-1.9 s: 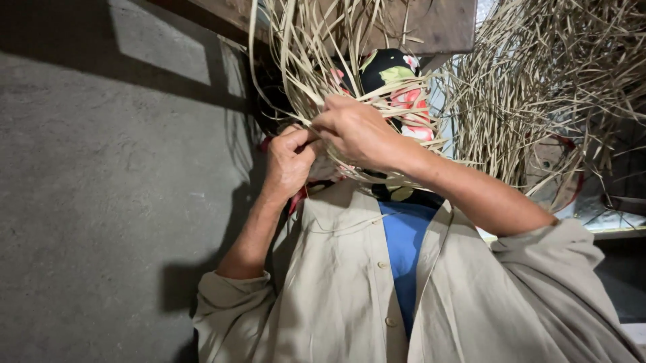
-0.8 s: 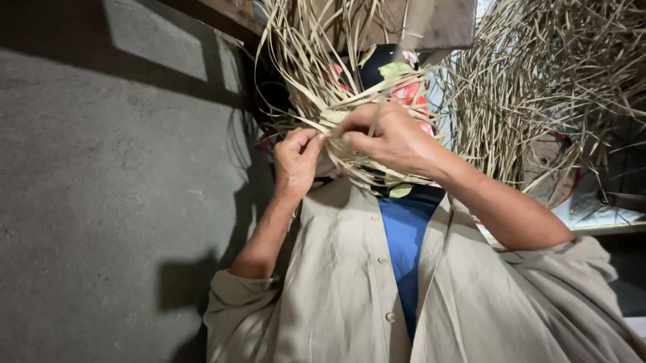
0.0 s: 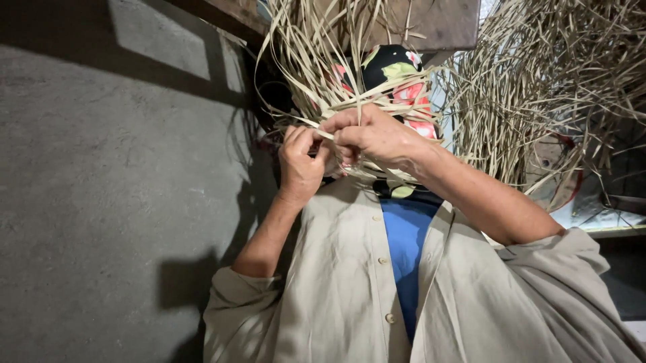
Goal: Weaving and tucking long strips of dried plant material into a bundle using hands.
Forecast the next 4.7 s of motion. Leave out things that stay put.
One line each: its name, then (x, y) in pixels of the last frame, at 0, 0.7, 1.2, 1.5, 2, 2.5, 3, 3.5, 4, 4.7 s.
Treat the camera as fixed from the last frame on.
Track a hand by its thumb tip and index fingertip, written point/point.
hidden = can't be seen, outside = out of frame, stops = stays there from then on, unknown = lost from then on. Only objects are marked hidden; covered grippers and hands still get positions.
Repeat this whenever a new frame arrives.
left hand: (326, 139)/(324, 136) (320, 135)/(318, 141) (318, 136)/(320, 141) (318, 135)/(318, 141) (330, 133)/(324, 144) (328, 133)/(322, 143) (329, 129)/(320, 140) (256, 87)/(256, 94) (334, 130)/(327, 130) (319, 132)/(317, 129)
right hand: (334, 139)/(318, 134) (316, 123)/(313, 118) (328, 132)/(320, 121) (331, 142)/(335, 132) (340, 157)/(356, 126) (361, 162)/(364, 154) (366, 191)/(373, 188) (347, 161)/(353, 164) (342, 145)/(335, 133) (324, 129)/(322, 127)

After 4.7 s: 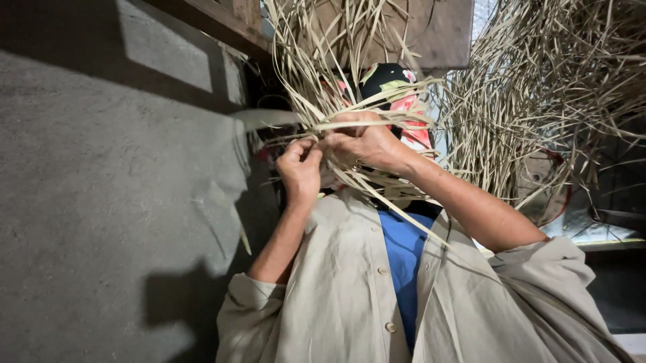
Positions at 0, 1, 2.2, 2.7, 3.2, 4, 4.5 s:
right hand: (327, 141)/(325, 140) (337, 158)/(341, 157) (325, 142)/(324, 141) (319, 146)/(330, 145) (337, 146)/(343, 148) (338, 180)/(338, 173) (329, 133)/(326, 128)

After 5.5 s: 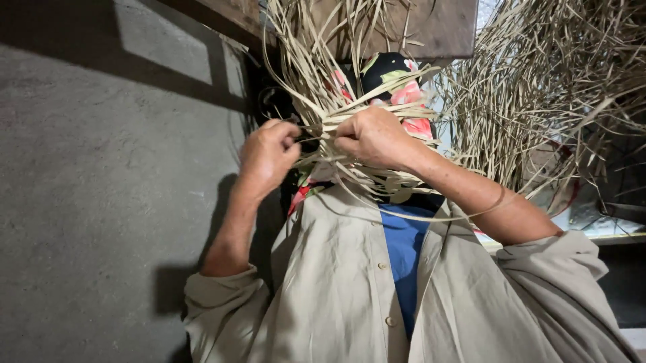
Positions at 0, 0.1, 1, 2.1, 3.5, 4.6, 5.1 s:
partly woven bundle of dried plant strips: (333, 125) (332, 125) (335, 124) (340, 126) (346, 111) (393, 159) (358, 125)
left hand: (297, 146)/(299, 136) (273, 155)/(274, 145) (206, 124)/(193, 119) (305, 145)/(303, 140) (335, 153)/(343, 163) (422, 125)/(414, 90) (298, 25)/(267, 14)
right hand: (337, 143)/(336, 144) (336, 143)/(334, 144) (343, 146)/(344, 145) (359, 107)/(358, 101) (380, 145)/(386, 112) (402, 218)/(398, 215) (356, 159)/(353, 153)

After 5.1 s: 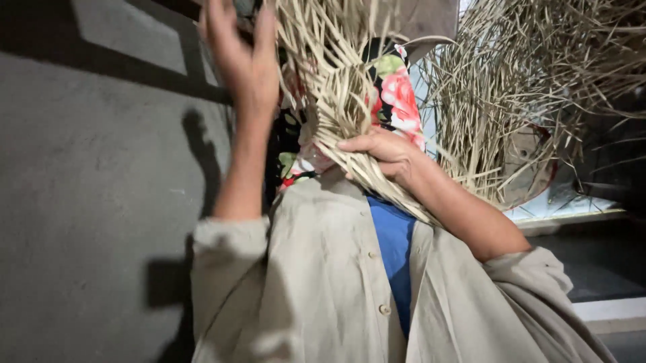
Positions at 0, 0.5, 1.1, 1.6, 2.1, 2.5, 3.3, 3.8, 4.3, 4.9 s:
partly woven bundle of dried plant strips: (341, 113) (340, 118) (336, 120) (335, 118) (336, 114) (331, 113) (355, 105) (342, 107) (334, 114) (341, 97)
left hand: (272, 6)/outside (327, 122)/(313, 122) (326, 114)/(322, 107) (331, 111)/(324, 107) (326, 108)/(321, 111) (326, 105)/(322, 117) (333, 98)/(330, 101) (308, 107)/(305, 115) (317, 117)/(312, 124) (321, 103)/(317, 108)
right hand: (340, 149)/(336, 142) (341, 169)/(350, 152) (340, 110)/(336, 109) (348, 118)/(340, 114) (334, 104)/(331, 97) (333, 123)/(344, 119) (389, 105)/(378, 97) (378, 65)/(379, 77) (304, 94)/(323, 109) outside

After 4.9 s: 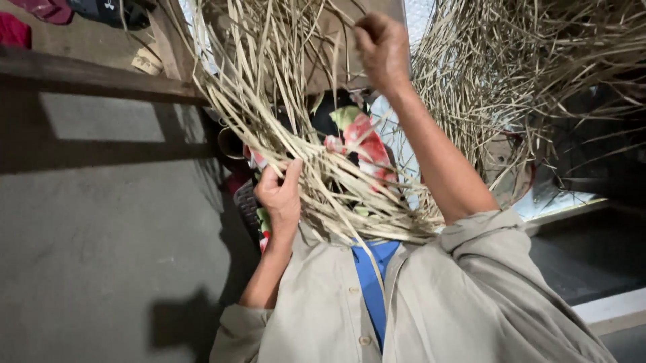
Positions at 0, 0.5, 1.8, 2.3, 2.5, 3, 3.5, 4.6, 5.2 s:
partly woven bundle of dried plant strips: (311, 163) (312, 144) (312, 188) (312, 188) (312, 188) (312, 188) (309, 196) (306, 197) (310, 190)
single dried plant strip: (345, 18) (339, 56) (507, 196) (324, 231) (329, 241) (259, 196) (233, 183) (300, 194) (293, 201)
left hand: (296, 162)/(292, 166) (297, 156)/(293, 161) (263, 208)/(261, 204) (323, 237)/(323, 236) (328, 252)/(328, 263) (142, 362)/(208, 287) (280, 162)/(290, 168) (293, 198)/(296, 190) (287, 209)/(289, 217)
right hand: (357, 34)/(348, 36) (349, 51)/(357, 58) (517, 252)/(478, 190) (333, 229)/(319, 223) (332, 230)/(331, 233) (387, 149)/(384, 156) (350, 264)/(346, 260) (312, 192)/(316, 192) (370, 85)/(367, 82)

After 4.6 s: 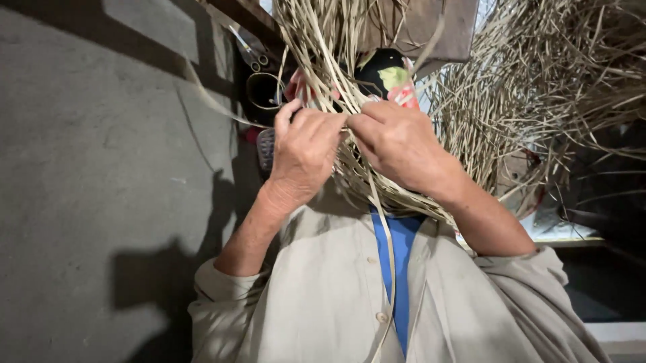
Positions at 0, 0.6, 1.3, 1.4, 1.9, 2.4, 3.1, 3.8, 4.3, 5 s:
single dried plant strip: (345, 123) (329, 137) (338, 125) hidden hidden hidden hidden hidden hidden hidden
left hand: (340, 124)/(343, 116) (323, 141)/(322, 151) (332, 128)/(331, 129) (331, 128)/(332, 130) (330, 128)/(327, 130) (329, 122)/(332, 117) (332, 125)/(333, 125) (335, 121)/(340, 122) (338, 120)/(342, 118) (338, 121)/(337, 125)
right hand: (356, 126)/(360, 127) (440, 32)/(439, 27) (350, 130)/(356, 127) (332, 130)/(340, 126) (330, 121)/(325, 123) (326, 111)/(313, 110) (330, 112)/(320, 111) (353, 133)/(354, 124) (352, 142)/(350, 135) (331, 113)/(325, 106)

